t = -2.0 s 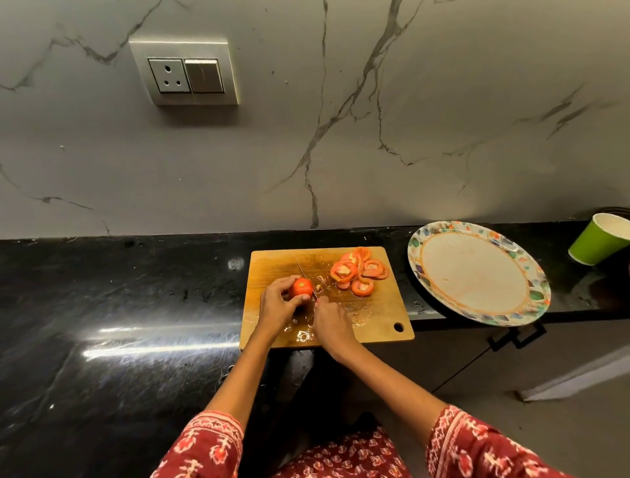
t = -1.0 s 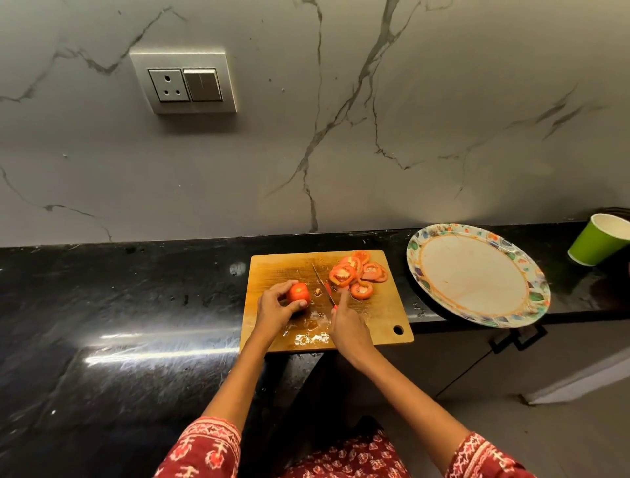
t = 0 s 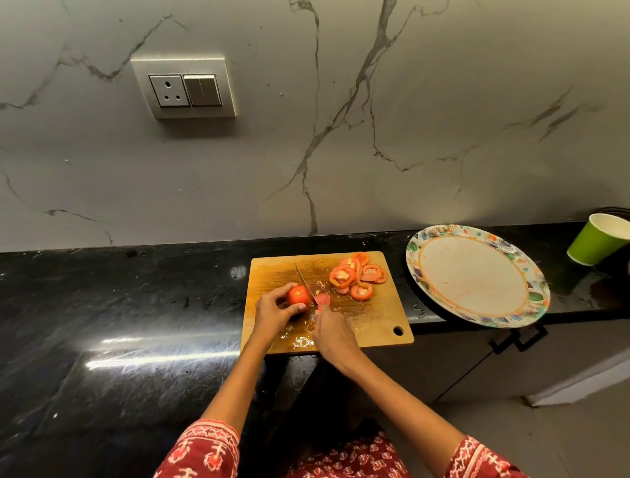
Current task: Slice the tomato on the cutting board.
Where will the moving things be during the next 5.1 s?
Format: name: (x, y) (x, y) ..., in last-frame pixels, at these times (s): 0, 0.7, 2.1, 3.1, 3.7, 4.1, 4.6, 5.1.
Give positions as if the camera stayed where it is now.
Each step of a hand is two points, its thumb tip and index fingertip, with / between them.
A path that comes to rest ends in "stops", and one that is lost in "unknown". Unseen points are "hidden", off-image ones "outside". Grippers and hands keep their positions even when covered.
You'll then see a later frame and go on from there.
small kitchen knife: (308, 289) (310, 289) (314, 309) (310, 294) (309, 291) stops
right hand: (317, 308)/(320, 305) (316, 313)/(320, 303) (324, 327)/(322, 322) (323, 321)/(323, 312) (319, 314)/(318, 313) (314, 307)/(315, 304) stops

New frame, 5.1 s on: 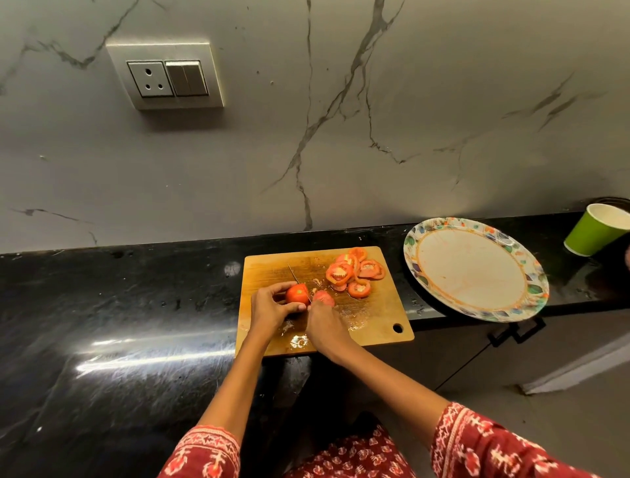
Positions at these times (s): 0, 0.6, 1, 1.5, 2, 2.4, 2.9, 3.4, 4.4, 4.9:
small kitchen knife: (302, 288) (311, 307) (316, 304) (312, 293) (310, 293) (309, 292) (307, 292) (308, 291) (303, 283) (305, 290)
right hand: (314, 310)/(313, 307) (327, 327)/(322, 322) (332, 328)/(328, 327) (323, 317)/(324, 316) (323, 319)/(322, 315) (323, 314)/(322, 314) (319, 313)/(320, 315) (319, 312)/(321, 312) (315, 307)/(315, 304) (313, 315)/(312, 320)

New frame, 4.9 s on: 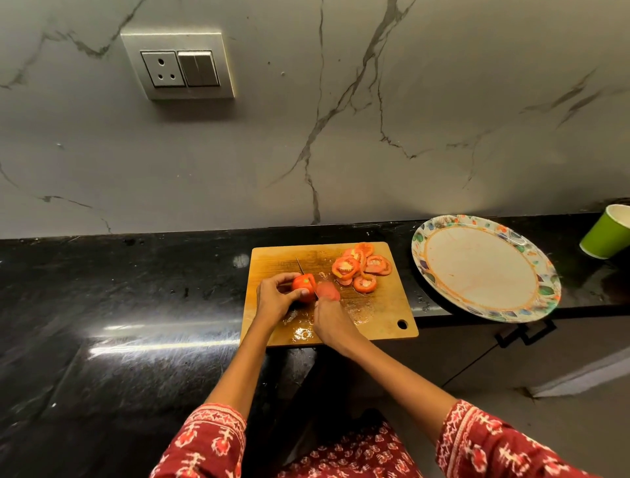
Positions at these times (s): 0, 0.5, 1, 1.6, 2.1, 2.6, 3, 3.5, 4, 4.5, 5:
small kitchen knife: (310, 283) (313, 290) (328, 305) (315, 286) (313, 286) (316, 285) (308, 279) (306, 277) (312, 291) (326, 292) (315, 287)
right hand: (318, 307)/(316, 313) (322, 313)/(322, 311) (342, 328)/(340, 332) (327, 309)/(329, 311) (325, 308)/(326, 308) (327, 311)/(327, 312) (318, 302)/(319, 306) (317, 303)/(317, 303) (321, 311)/(321, 311) (338, 308)/(338, 320) (326, 309)/(327, 319)

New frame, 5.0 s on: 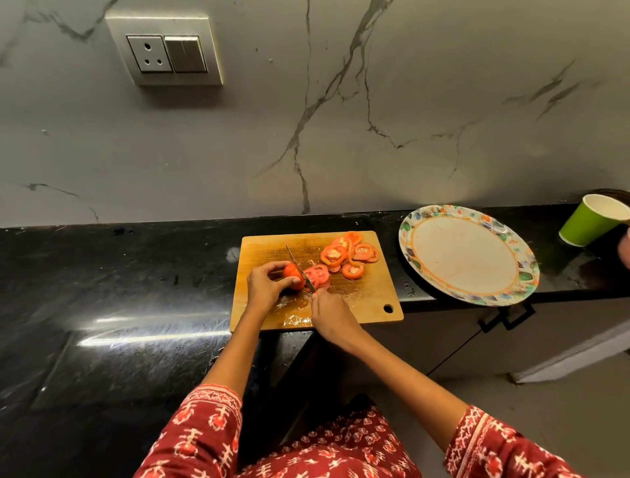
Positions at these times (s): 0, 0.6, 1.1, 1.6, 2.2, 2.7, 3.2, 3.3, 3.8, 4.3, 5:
small kitchen knife: (303, 273) (301, 273) (298, 266) (294, 263) (294, 267) (307, 295) (309, 269) (305, 270) (301, 270) (296, 262) (295, 262)
right hand: (314, 294)/(316, 304) (314, 295)/(316, 298) (307, 285)/(309, 288) (305, 287)/(308, 288) (303, 294)/(305, 294) (326, 321)/(322, 321) (322, 288)/(325, 294) (318, 290)/(320, 298) (314, 291)/(314, 302) (307, 286)/(309, 291) (307, 284)/(307, 294)

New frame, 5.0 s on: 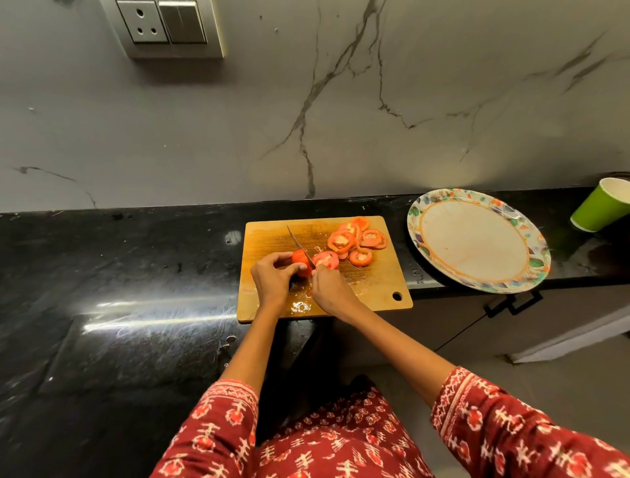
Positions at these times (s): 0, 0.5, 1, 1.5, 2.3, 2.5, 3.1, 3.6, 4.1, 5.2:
small kitchen knife: (303, 249) (304, 250) (305, 254) (302, 256) (302, 268) (301, 268) (307, 273) (307, 257) (310, 258) (306, 253)
right hand: (315, 271)/(315, 282) (316, 274)/(318, 283) (315, 277)/(315, 288) (312, 285)/(310, 298) (310, 287)/(311, 285) (308, 288)/(311, 281) (322, 291)/(321, 295) (319, 277)/(318, 290) (320, 276)/(322, 288) (317, 272)/(319, 282)

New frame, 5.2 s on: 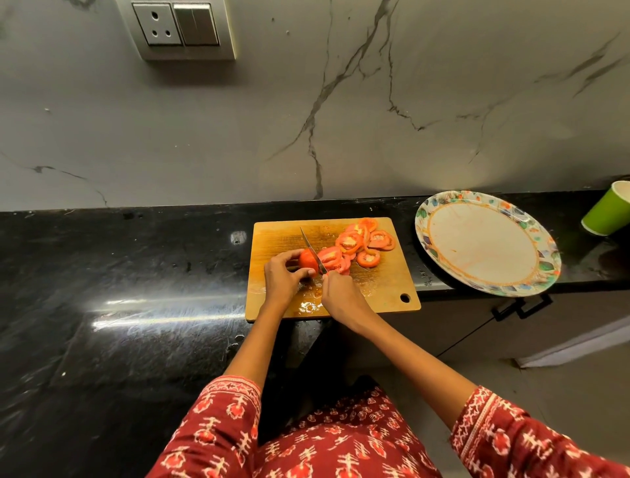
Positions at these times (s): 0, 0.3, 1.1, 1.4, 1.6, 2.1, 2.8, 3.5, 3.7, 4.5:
small kitchen knife: (314, 253) (310, 246) (311, 248) (310, 252) (312, 254) (307, 249) (307, 256) (316, 283) (322, 291) (327, 287)
left hand: (314, 271)/(304, 251) (313, 271)/(303, 251) (313, 270)/(302, 252) (310, 268)/(298, 252) (310, 269)/(299, 253) (310, 268)/(299, 253) (308, 269)/(299, 255) (307, 266)/(296, 253) (303, 263)/(293, 252) (321, 270)/(306, 252)
right hand: (324, 273)/(327, 283) (321, 268)/(321, 278) (322, 269)/(321, 283) (321, 272)/(323, 284) (323, 277)/(323, 290) (318, 271)/(319, 281) (314, 279)/(316, 288) (328, 300)/(328, 304) (344, 311)/(341, 312) (346, 309)/(342, 303)

